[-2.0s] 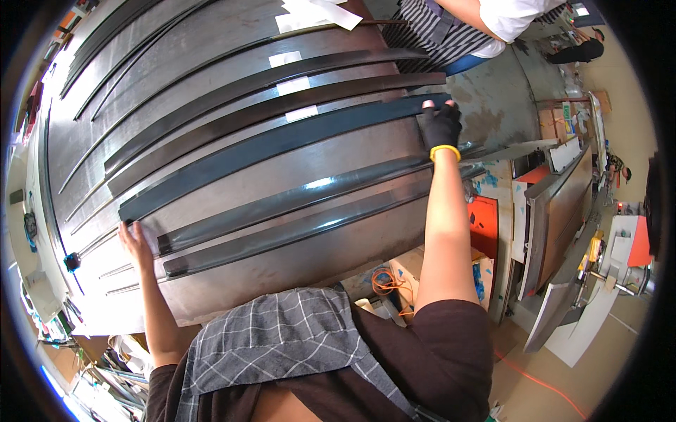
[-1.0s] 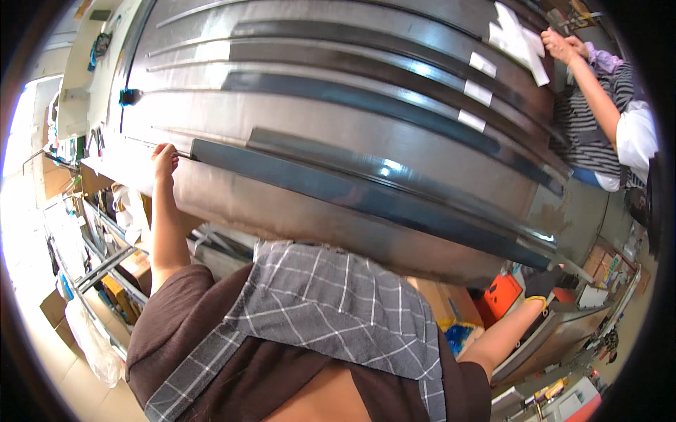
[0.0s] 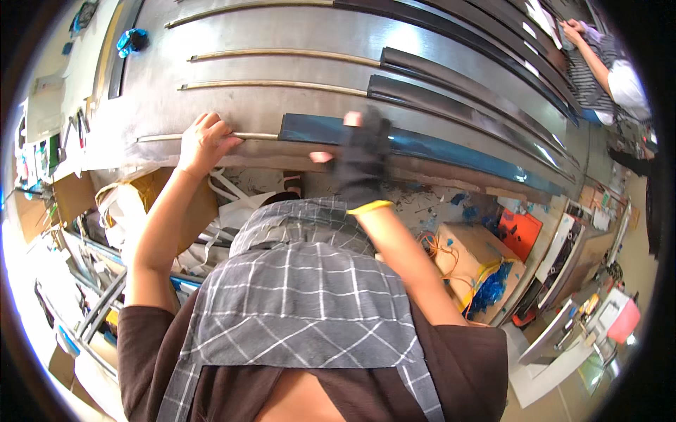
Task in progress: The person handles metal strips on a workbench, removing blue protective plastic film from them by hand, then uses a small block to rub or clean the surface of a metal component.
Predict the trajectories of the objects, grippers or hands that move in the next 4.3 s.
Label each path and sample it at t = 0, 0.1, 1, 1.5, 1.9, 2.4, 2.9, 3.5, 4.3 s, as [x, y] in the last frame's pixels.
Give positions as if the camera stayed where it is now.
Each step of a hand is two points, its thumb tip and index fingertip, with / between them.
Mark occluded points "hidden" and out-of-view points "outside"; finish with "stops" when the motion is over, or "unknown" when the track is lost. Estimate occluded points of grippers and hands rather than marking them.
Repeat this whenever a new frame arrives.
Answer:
long dark metal strip with rod: [407, 143] [389, 152] [433, 166] [349, 161] [327, 164] [363, 163] [400, 176] [325, 163] [276, 170]
left hand: [225, 145]/[217, 139] [226, 146]/[217, 140] [165, 158]/[157, 155] [181, 171]/[167, 164] [184, 168]/[172, 162] [175, 169]/[163, 161] [156, 177]/[146, 170] [178, 177]/[167, 172] [181, 178]/[172, 173]
right hand: [331, 155]/[375, 121] [284, 159]/[323, 120] [535, 182]/[547, 187] [449, 165]/[487, 150] [193, 172]/[206, 123] [401, 146]/[455, 141] [549, 182]/[557, 183] [404, 153]/[439, 133] [159, 191]/[156, 141]

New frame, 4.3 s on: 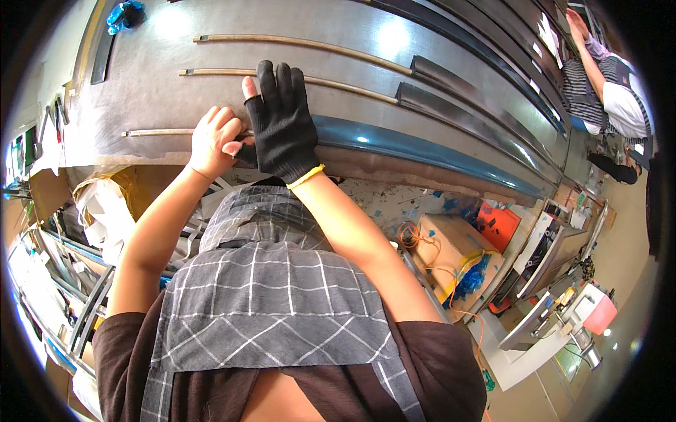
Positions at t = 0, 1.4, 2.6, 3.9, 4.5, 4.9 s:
long dark metal strip with rod: [391, 142] [424, 137] [423, 133] [438, 166] stops
long dark metal strip with rod: [465, 39] [465, 39] [465, 39] [465, 39] [449, 55] [455, 48]
long dark metal strip with rod: [481, 101] [481, 101] [481, 101] [481, 101] [481, 101] [455, 128]
blue protective plastic film: hidden hidden hidden [497, 51] [463, 52] [455, 48]
left hand: [249, 139]/[238, 131] [259, 133]/[241, 127] [260, 133]/[247, 127] [270, 7]/outside [287, 18]/[274, 7] [284, 67]/[283, 47]
right hand: [228, 149]/[252, 78] [326, 128]/[338, 127] [386, 264]/[391, 265] [451, 131]/[452, 124] [498, 79]/[519, 71] [551, 104]/[565, 97]

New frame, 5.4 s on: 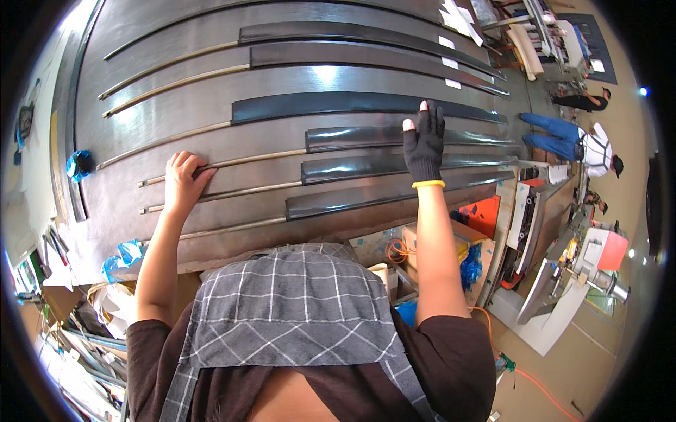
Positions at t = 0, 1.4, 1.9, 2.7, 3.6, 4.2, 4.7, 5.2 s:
long dark metal strip with rod: [343, 102] [413, 108] [369, 102] [354, 101] [391, 104] [337, 101] [333, 105] [333, 105]
long dark metal strip with rod: [386, 135] [359, 149] stops
blue protective plastic film: [343, 102] [413, 108] [369, 102] [354, 101] [391, 104] [337, 101] stops
left hand: [211, 170]/[202, 164] [144, 159]/[139, 152] [153, 149]/[143, 148] [176, 146]/[166, 137] [156, 156]/[148, 151] [191, 136]/[179, 133] [199, 135]/[182, 133] [199, 134]/[183, 131]
right hand: [407, 123]/[427, 103] [487, 110]/[500, 111] [446, 103]/[465, 90] [364, 86]/[396, 68] [466, 98]/[484, 94] [177, 154]/[190, 105] [250, 113]/[259, 111] [250, 114]/[261, 110]

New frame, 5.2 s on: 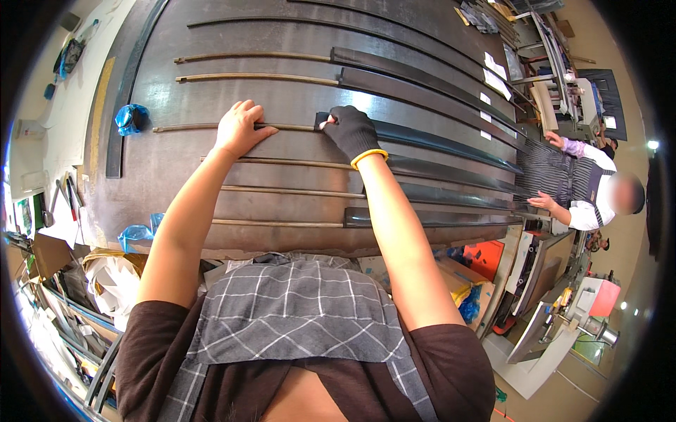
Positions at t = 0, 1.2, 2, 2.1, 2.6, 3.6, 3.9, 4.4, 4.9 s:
long dark metal strip with rod: [407, 135] [404, 135] [402, 149] [402, 150] [386, 148] [391, 149] [390, 152] stops
blue protective plastic film: [407, 135] [421, 129] [480, 257] [450, 254] [458, 222] [482, 229] [450, 233] [456, 226] [461, 232]
left hand: [272, 130]/[257, 123] [268, 130]/[260, 122] [256, 133]/[252, 129] [254, 134]/[250, 128] [245, 138]/[238, 134] [252, 139]/[243, 133] stops
right hand: [325, 125]/[334, 124] [450, 134]/[445, 132] [448, 239]/[440, 245] [478, 217]/[467, 216] [478, 165]/[468, 175] [458, 159]/[445, 171] [456, 168]/[447, 181] [495, 184]/[485, 184] [492, 176]/[480, 183]

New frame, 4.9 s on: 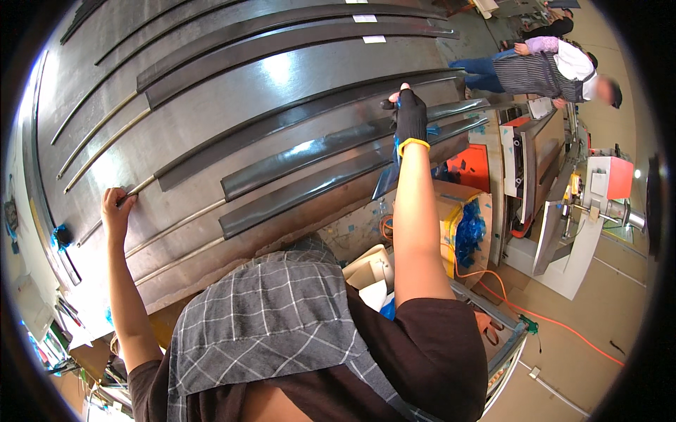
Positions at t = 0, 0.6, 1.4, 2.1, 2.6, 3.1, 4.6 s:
long dark metal strip with rod: [275, 121] [265, 90] [273, 90] [282, 105] [279, 100] [279, 99] [273, 103]
blue protective plastic film: [391, 171] [416, 163] [430, 148] [416, 139] [421, 142] [398, 137] [428, 131]
left hand: [131, 198]/[124, 196] [131, 175]/[123, 176] [130, 188]/[122, 189] [118, 186]/[108, 187] [115, 179]/[103, 178] [114, 176]/[103, 174] [112, 175]/[101, 173]
right hand: [404, 84]/[392, 101] [344, 153]/[335, 170] [399, 143]/[388, 156] [431, 78]/[421, 87] [448, 91]/[434, 96] [402, 69]/[394, 77] [384, 86]/[391, 93]

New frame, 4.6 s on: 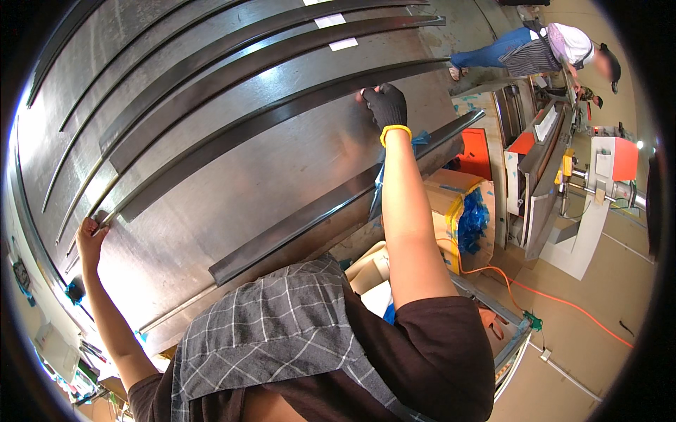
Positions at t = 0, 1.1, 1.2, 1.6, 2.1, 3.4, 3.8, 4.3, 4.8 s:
long dark metal strip with rod: [248, 124] [248, 127] [248, 127] [248, 129] [246, 127] [241, 135] stops
left hand: [104, 229]/[94, 231] [103, 228]/[93, 230] [103, 228]/[93, 229] [102, 228]/[94, 231] [100, 228]/[91, 229] [99, 242]/[91, 246] [99, 242]/[90, 246] [93, 238]/[85, 241] [96, 238]/[88, 240]
right hand: [362, 96]/[371, 101] [374, 84]/[374, 85] [365, 91]/[368, 91] [361, 102]/[364, 103] [359, 104]/[365, 102] [346, 101]/[367, 101] stops

